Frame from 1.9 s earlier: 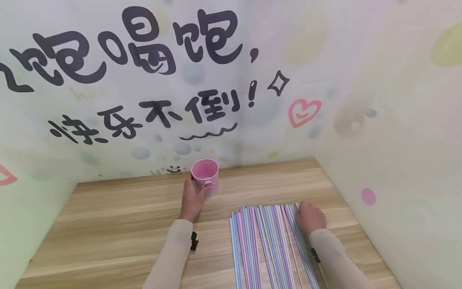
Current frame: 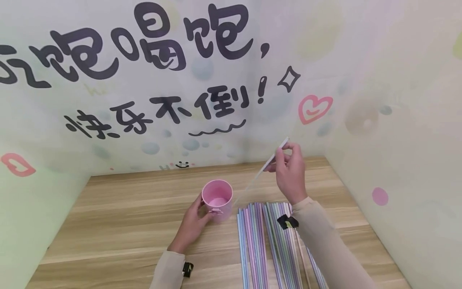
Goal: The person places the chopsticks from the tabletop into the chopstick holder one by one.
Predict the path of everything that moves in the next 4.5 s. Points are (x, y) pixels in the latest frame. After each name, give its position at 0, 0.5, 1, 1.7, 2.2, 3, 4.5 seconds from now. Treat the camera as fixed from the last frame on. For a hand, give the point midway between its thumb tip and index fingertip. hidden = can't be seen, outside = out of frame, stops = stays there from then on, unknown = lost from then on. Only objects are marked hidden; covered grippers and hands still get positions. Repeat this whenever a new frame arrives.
pale green chopstick: (261, 172) (239, 177) (237, 184) (231, 182) stops
pale blue chopstick: hidden hidden hidden hidden hidden (309, 243) (286, 219)
right hand: (276, 149) (252, 156) (243, 169) (246, 175) (280, 192) (300, 206) (294, 181)

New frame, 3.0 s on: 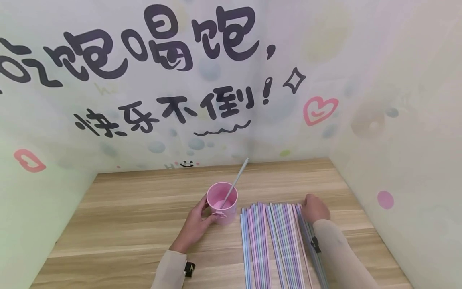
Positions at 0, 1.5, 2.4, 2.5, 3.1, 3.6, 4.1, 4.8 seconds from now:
pale blue chopstick: (313, 245) (289, 220) (258, 178) (255, 178) (245, 178) (240, 183) stops
right hand: (304, 207) (298, 182) (278, 151) (277, 149) (264, 154) (249, 164) (249, 166) (295, 197)

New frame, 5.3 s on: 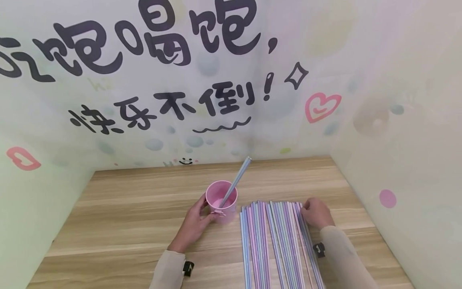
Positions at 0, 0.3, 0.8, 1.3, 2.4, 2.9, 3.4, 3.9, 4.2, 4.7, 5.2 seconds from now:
pale green chopstick: (312, 245) (312, 244) (311, 243) (298, 222) (261, 170) (247, 178) (238, 182) stops
right hand: (302, 210) (303, 212) (305, 212) (305, 188) (281, 147) (259, 157) (246, 167) (244, 169) (253, 176) (286, 187) (297, 203)

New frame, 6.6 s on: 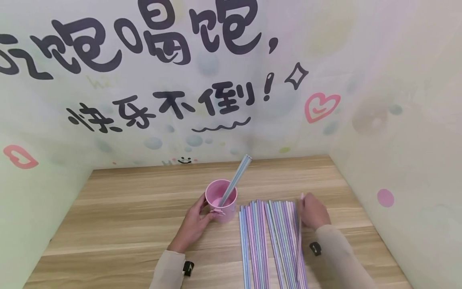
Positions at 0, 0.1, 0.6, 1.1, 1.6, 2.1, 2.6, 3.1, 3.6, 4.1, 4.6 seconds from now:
pale pink chopstick: (300, 237) (295, 232) (282, 207) (267, 177) (258, 166) (249, 170) (241, 180) stops
right hand: (300, 202) (298, 198) (289, 176) (281, 152) (277, 145) (262, 151) (249, 164) (243, 170) (263, 170) (286, 187) (294, 204)

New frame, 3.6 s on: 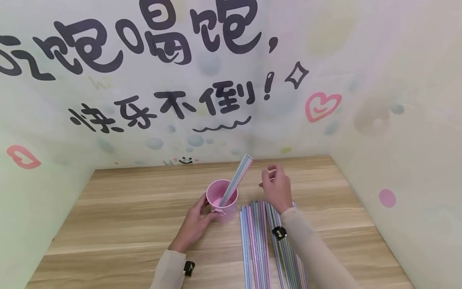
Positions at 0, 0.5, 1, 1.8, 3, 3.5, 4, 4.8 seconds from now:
lavender chopstick: hidden hidden (302, 245) (303, 244) (305, 243) (286, 224) (267, 191) (252, 174)
right hand: (264, 169) (287, 186) (295, 203) (296, 212) (300, 210) (291, 190) (286, 164) (271, 154)

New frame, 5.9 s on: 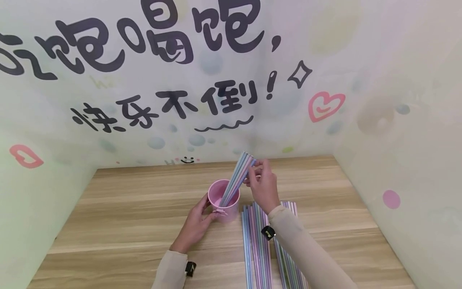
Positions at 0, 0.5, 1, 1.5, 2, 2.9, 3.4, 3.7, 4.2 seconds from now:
pale pink chopstick: hidden hidden hidden (301, 245) (302, 244) (301, 239) (286, 217) (283, 203) (276, 177)
right hand: (249, 166) (260, 171) (282, 189) (294, 205) (296, 214) (297, 205) (294, 185) (294, 175) (295, 155)

